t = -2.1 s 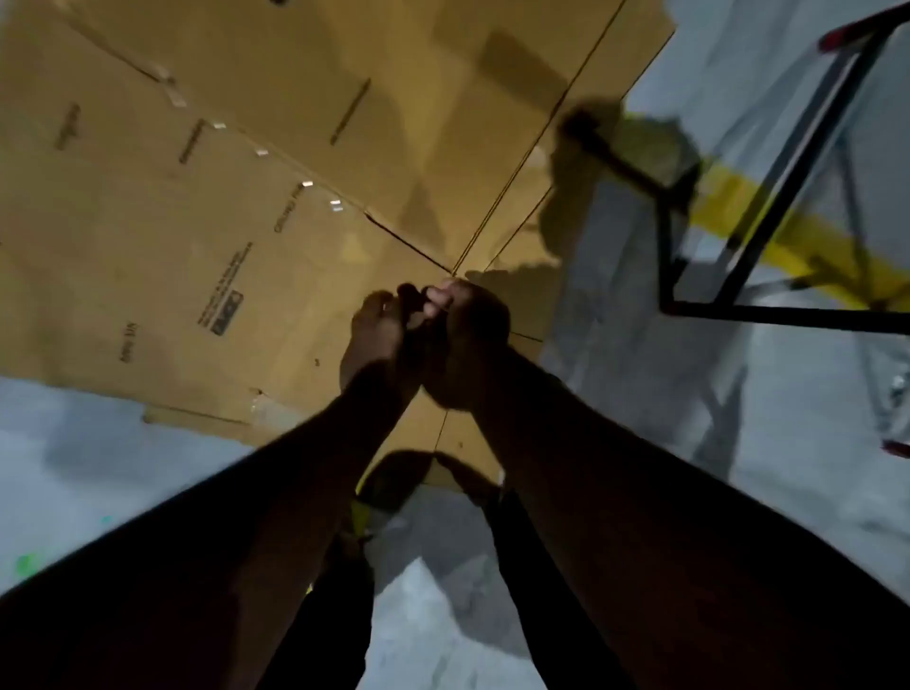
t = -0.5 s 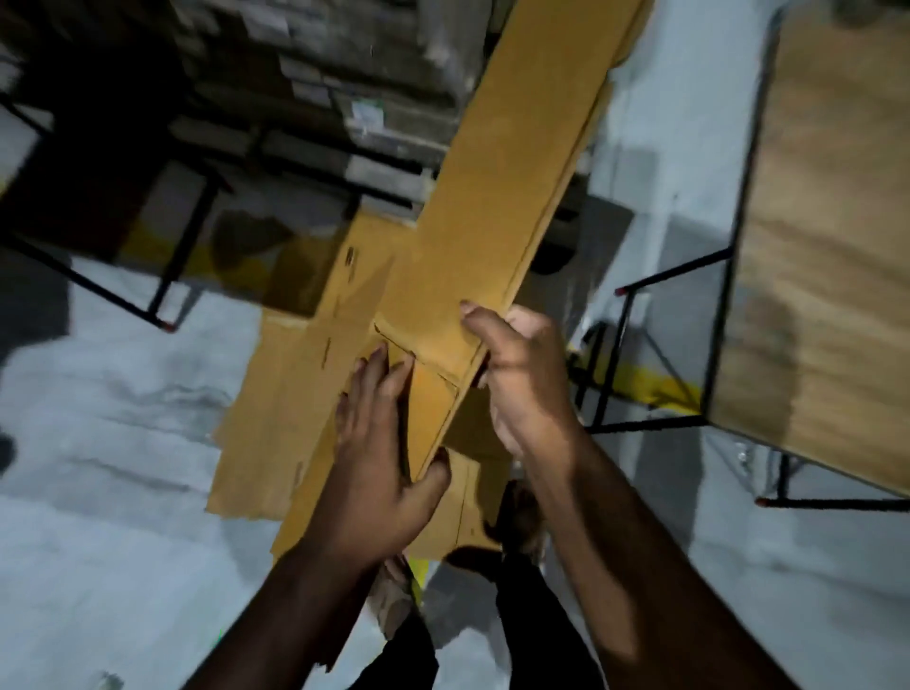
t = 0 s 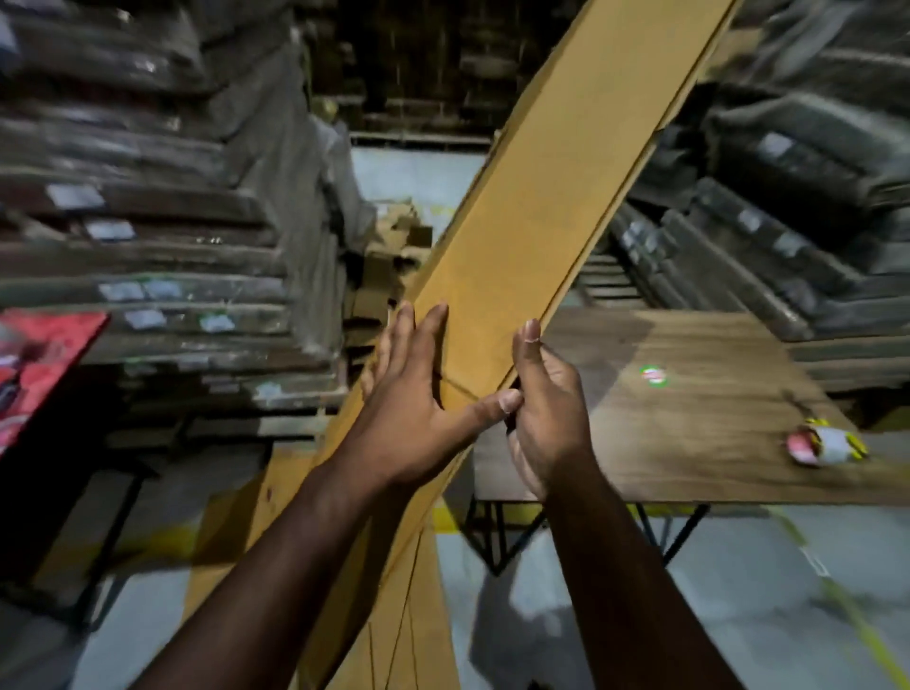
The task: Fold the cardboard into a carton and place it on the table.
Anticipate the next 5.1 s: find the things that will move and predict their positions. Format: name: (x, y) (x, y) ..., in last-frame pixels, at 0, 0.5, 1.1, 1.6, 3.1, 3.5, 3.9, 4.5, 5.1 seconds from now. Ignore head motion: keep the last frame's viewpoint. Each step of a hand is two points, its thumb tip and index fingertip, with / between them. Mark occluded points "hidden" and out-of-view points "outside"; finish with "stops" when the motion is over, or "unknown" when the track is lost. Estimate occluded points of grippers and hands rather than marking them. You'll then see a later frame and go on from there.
brown cardboard carton: (476, 334) (834, 276) (841, 253) (726, 271) (700, 267) (676, 275) (666, 278) (663, 282) (675, 292)
left hand: (513, 396)/(439, 296) (882, 326)/(764, 233) (764, 172)/(779, 174) (580, 160)/(578, 161) (598, 190)/(595, 188) (602, 198)/(600, 196) (604, 204)/(605, 198) (607, 205)/(611, 192) (581, 206)/(572, 203)
right hand: (523, 325)/(482, 333) outside/(831, 273) outside/(909, 267) outside (795, 212)/(846, 177) (792, 214)/(829, 202) (751, 236)/(816, 200) (778, 216)/(810, 203) (771, 283)/(755, 246)

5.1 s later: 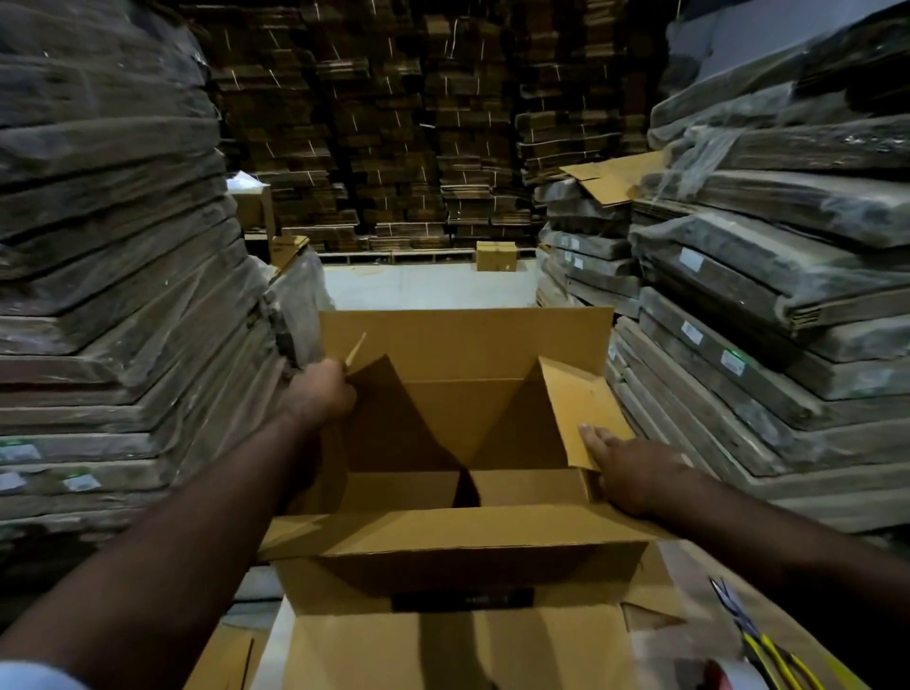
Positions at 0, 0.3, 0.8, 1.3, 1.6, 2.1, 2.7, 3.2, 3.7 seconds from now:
brown cardboard carton: (469, 491) (469, 510) (469, 520) (462, 525) (467, 524) (454, 520) (462, 503) (454, 514) (450, 521)
left hand: (339, 390)/(342, 382) (383, 461)/(373, 447) (382, 473)/(369, 439) (382, 483)/(380, 447) (379, 479)/(380, 455) (402, 400)/(389, 426) (402, 411)/(396, 358) (444, 388)/(444, 371) (487, 486)/(465, 449)
right hand: (599, 472)/(581, 419) (573, 504)/(569, 453) (573, 514)/(567, 446) (540, 571)/(550, 493) (551, 654)/(515, 555) (510, 455)/(553, 429) (507, 469)/(516, 459) (524, 465)/(526, 449) (508, 477)/(518, 447)

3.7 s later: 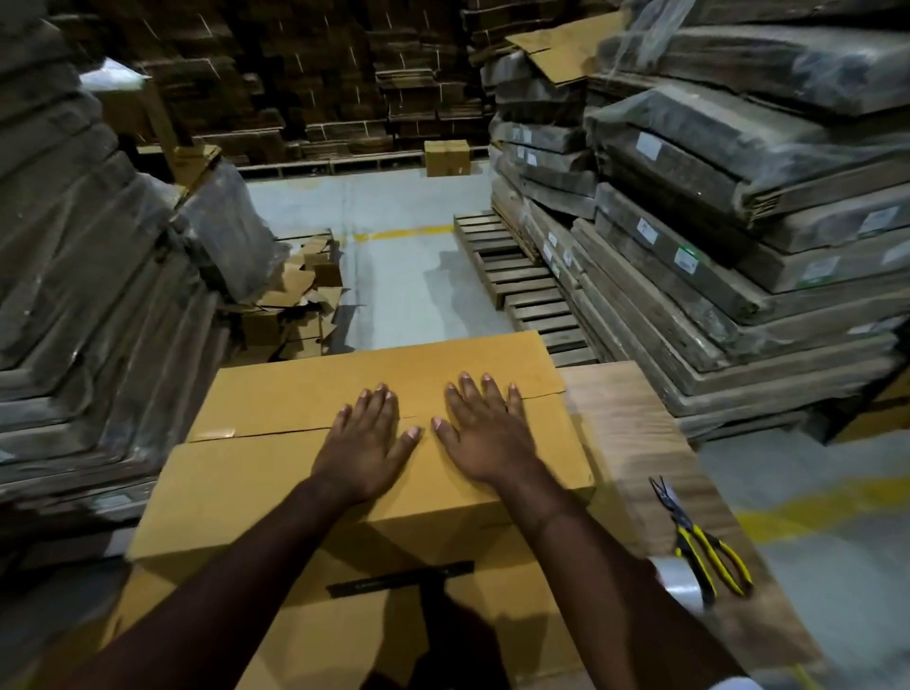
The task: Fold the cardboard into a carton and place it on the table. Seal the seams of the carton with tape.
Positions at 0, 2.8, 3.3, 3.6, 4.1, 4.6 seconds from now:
roll of clear tape: (674, 585) hidden hidden hidden (409, 428) (287, 433)
left hand: (414, 428)/(392, 389) (496, 433)/(465, 393) (481, 426)/(453, 387) (444, 418)/(414, 382) (339, 347)/(400, 396) (294, 408)/(317, 406)

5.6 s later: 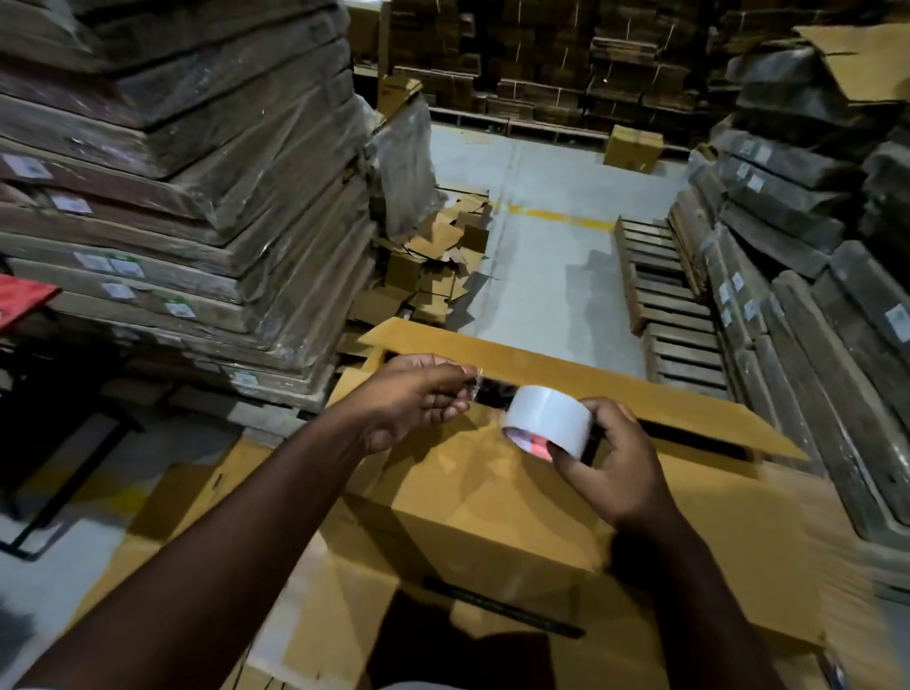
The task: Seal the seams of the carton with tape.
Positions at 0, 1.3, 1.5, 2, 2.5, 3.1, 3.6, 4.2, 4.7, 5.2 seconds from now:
roll of clear tape: (546, 424) (466, 399) (483, 404) (485, 412) (489, 423) (490, 423) (480, 417) (551, 425) (594, 437) (612, 444)
left hand: (472, 372)/(473, 377) (346, 357)/(342, 363) (327, 354)/(324, 359) (330, 383)/(336, 378) (335, 381)/(335, 385) (352, 396)/(356, 406) (347, 351)/(362, 356) (466, 456)/(438, 378) (523, 478)/(490, 399) (591, 501)/(547, 415)
right hand: (546, 452)/(566, 419) (468, 413)/(482, 380) (465, 405)/(484, 361) (476, 420)/(501, 377) (486, 424)/(506, 388) (493, 424)/(512, 389) (478, 423)/(490, 378) (550, 430)/(559, 380) (581, 446)/(585, 398) (620, 462)/(621, 397)

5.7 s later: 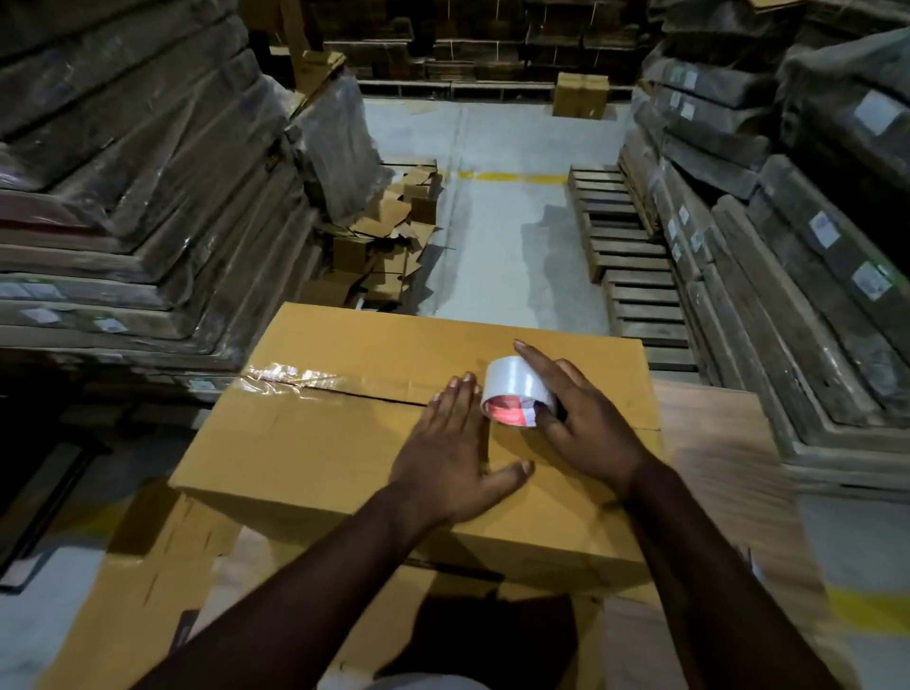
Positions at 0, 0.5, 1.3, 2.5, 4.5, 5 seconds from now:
roll of clear tape: (518, 391) (558, 396) (654, 413) (669, 471) (675, 468) (686, 466)
yellow-handled scissors: (754, 569) (754, 569) (754, 569) (754, 569) (796, 628) (804, 600)
left hand: (525, 462)/(481, 380) (553, 466)/(521, 385) (622, 488)/(584, 403) (677, 434)/(635, 358) (704, 450)/(666, 429) unknown
right hand: (535, 406)/(522, 339) (577, 408)/(568, 342) (671, 425)/(685, 367) (667, 444)/(667, 441) (753, 642)/(787, 671) unknown

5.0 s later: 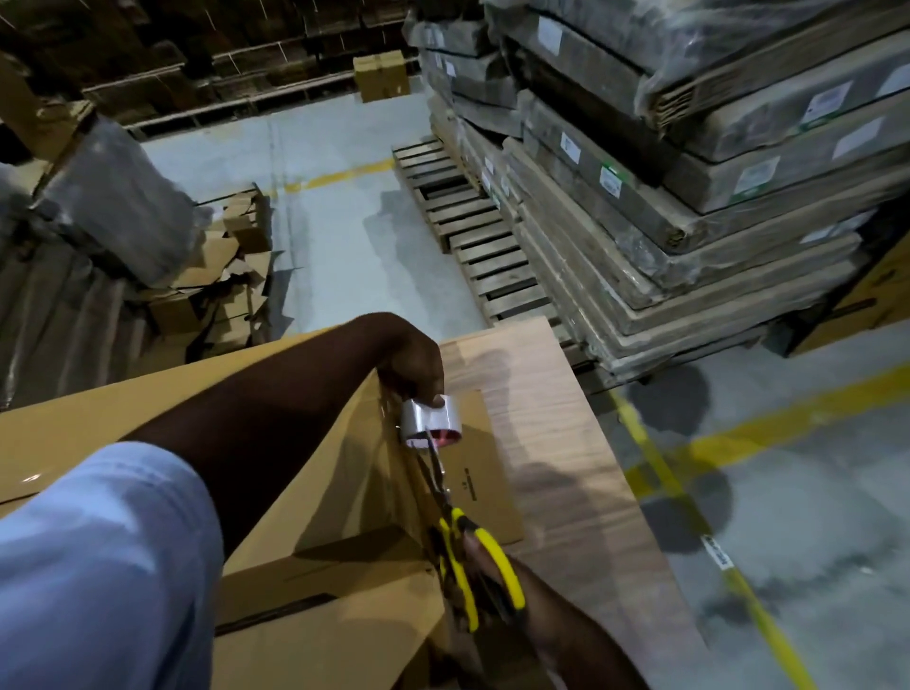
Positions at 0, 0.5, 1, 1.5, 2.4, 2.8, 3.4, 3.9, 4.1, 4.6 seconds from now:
roll of clear tape: (437, 422) (444, 416) (442, 417) (462, 384) (474, 432) (497, 417) (483, 420) (480, 424) (476, 421) (460, 438)
yellow-handled scissors: (510, 509) (424, 493) (426, 488) (447, 508) (539, 564) stops

